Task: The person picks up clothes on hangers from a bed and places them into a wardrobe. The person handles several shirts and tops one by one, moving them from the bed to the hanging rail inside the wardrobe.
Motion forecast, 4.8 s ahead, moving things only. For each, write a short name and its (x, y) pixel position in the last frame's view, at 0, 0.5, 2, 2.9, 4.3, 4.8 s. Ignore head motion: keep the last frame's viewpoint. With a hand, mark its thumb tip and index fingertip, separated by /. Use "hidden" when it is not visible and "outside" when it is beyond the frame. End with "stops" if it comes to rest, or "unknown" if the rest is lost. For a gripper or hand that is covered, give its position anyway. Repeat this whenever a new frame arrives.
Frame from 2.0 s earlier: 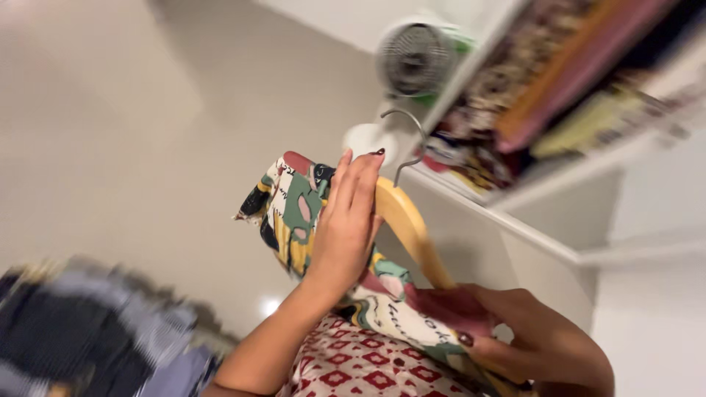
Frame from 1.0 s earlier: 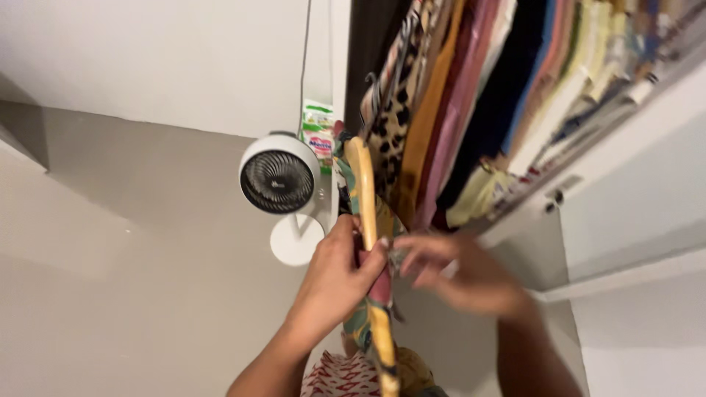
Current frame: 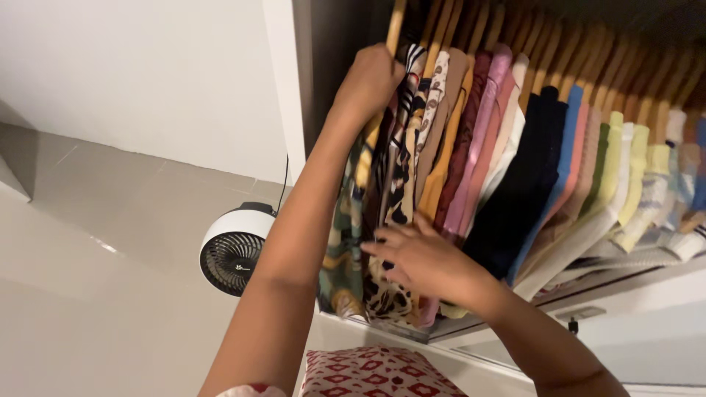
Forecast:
green multicolor patterned shirt on hanger: (353, 204) (370, 171) hidden hidden hidden hidden
lavender shirt on hanger: (188, 132) (188, 132) (188, 132) (188, 132) outside outside
left hand: (397, 64)/(388, 69) (430, 51)/(421, 56) outside unknown
right hand: (387, 278)/(362, 244) (439, 245)/(418, 196) outside unknown

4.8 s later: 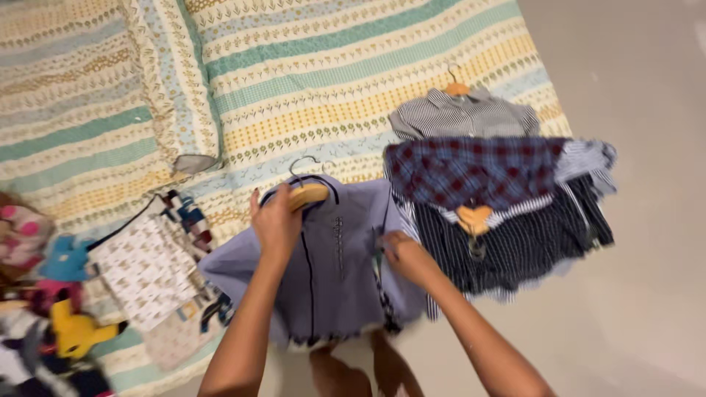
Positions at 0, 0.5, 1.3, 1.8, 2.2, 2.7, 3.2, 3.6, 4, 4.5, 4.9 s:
lavender shirt on hanger: (325, 259) outside outside hidden hidden hidden hidden hidden hidden hidden hidden
left hand: (298, 204)/(289, 186) outside outside unknown
right hand: (387, 254)/(383, 239) outside outside unknown

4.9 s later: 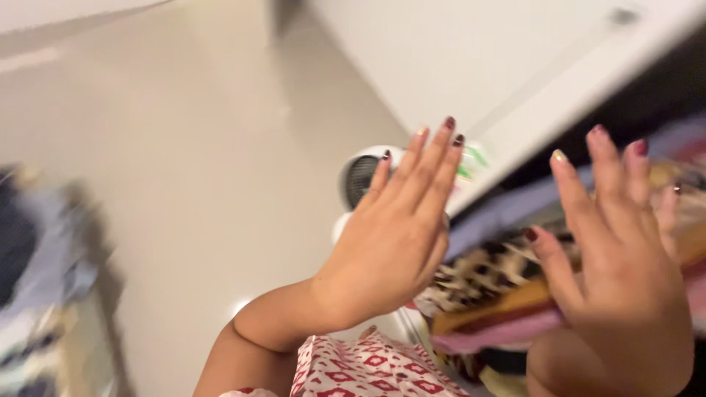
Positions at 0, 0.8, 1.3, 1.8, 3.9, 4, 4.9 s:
left hand: (443, 217)/(455, 139) outside outside outside outside outside unknown
right hand: (531, 231)/(561, 158) outside outside outside unknown

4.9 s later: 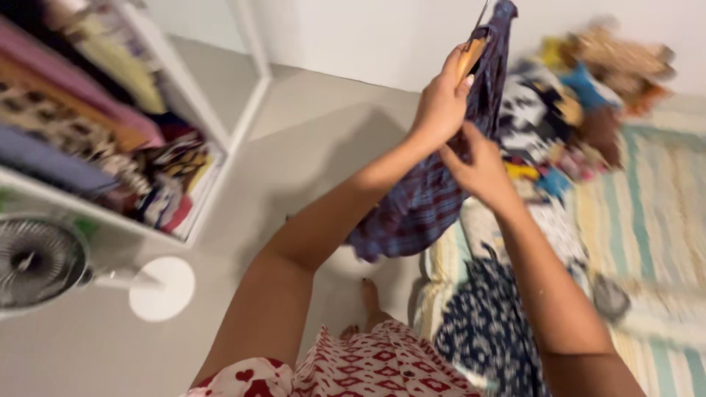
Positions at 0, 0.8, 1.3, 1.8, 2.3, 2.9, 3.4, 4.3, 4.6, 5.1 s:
blue and maroon plaid shirt on hanger: (436, 182) (203, 170) (7, 187) outside outside outside outside hidden hidden hidden
left hand: (470, 77)/(460, 43) (109, 84)/(64, 54) outside outside outside outside outside (426, 396)/outside outside outside
right hand: (450, 145)/(454, 132) (213, 145)/(191, 124) outside outside outside outside outside outside outside outside

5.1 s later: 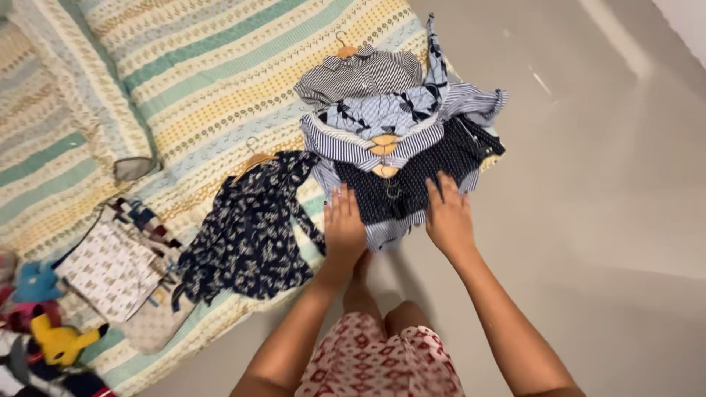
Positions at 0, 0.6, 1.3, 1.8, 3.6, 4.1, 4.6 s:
light blue shirt with dark floral print on hanger: (381, 112) (381, 112) (371, 48) (440, 257) stops
white shirt with thin black stripes on hanger: (353, 136) (353, 136) (379, 125) (392, 83) hidden (691, 220) outside
left hand: (354, 218)/(348, 190) (359, 172)/(362, 159) (358, 169)/(358, 161) (354, 103)/(354, 95) unknown
right hand: (429, 208)/(431, 183) (412, 164)/(405, 146) (405, 74)/(403, 62) (416, 87)/(413, 76) unknown

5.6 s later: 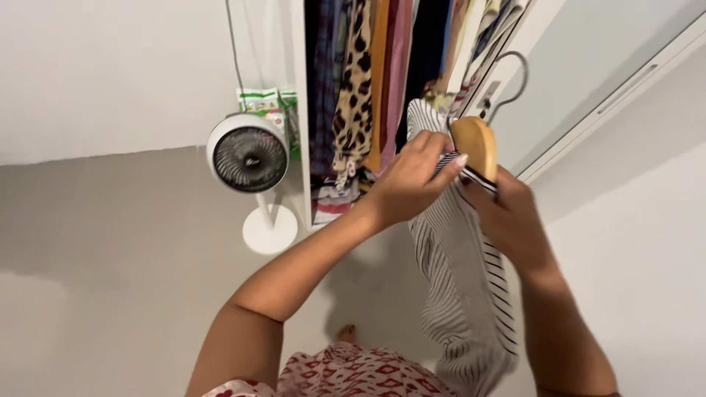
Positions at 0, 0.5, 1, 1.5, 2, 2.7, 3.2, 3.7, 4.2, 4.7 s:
white shirt with thin black stripes on hanger: (461, 254) (475, 199) (462, 180) (465, 166) (475, 154) (433, 182) (410, 215) (411, 227) (450, 187) (430, 119)
left hand: (458, 159)/(444, 147) (410, 60)/(405, 32) (419, 21)/(394, 2) outside outside outside (390, 52)/(387, 37) (414, 53)/(405, 36) (415, 85)/(416, 78) (431, 98)/(425, 80)
right hand: (469, 184)/(468, 182) (529, 151)/(533, 164) (531, 153)/(534, 161) (524, 143)/(521, 146) (554, 132)/(554, 140) (497, 195)/(505, 187) (468, 220)/(476, 214) (509, 247)/(508, 232) (495, 204)/(501, 195) (455, 6)/(470, 15)

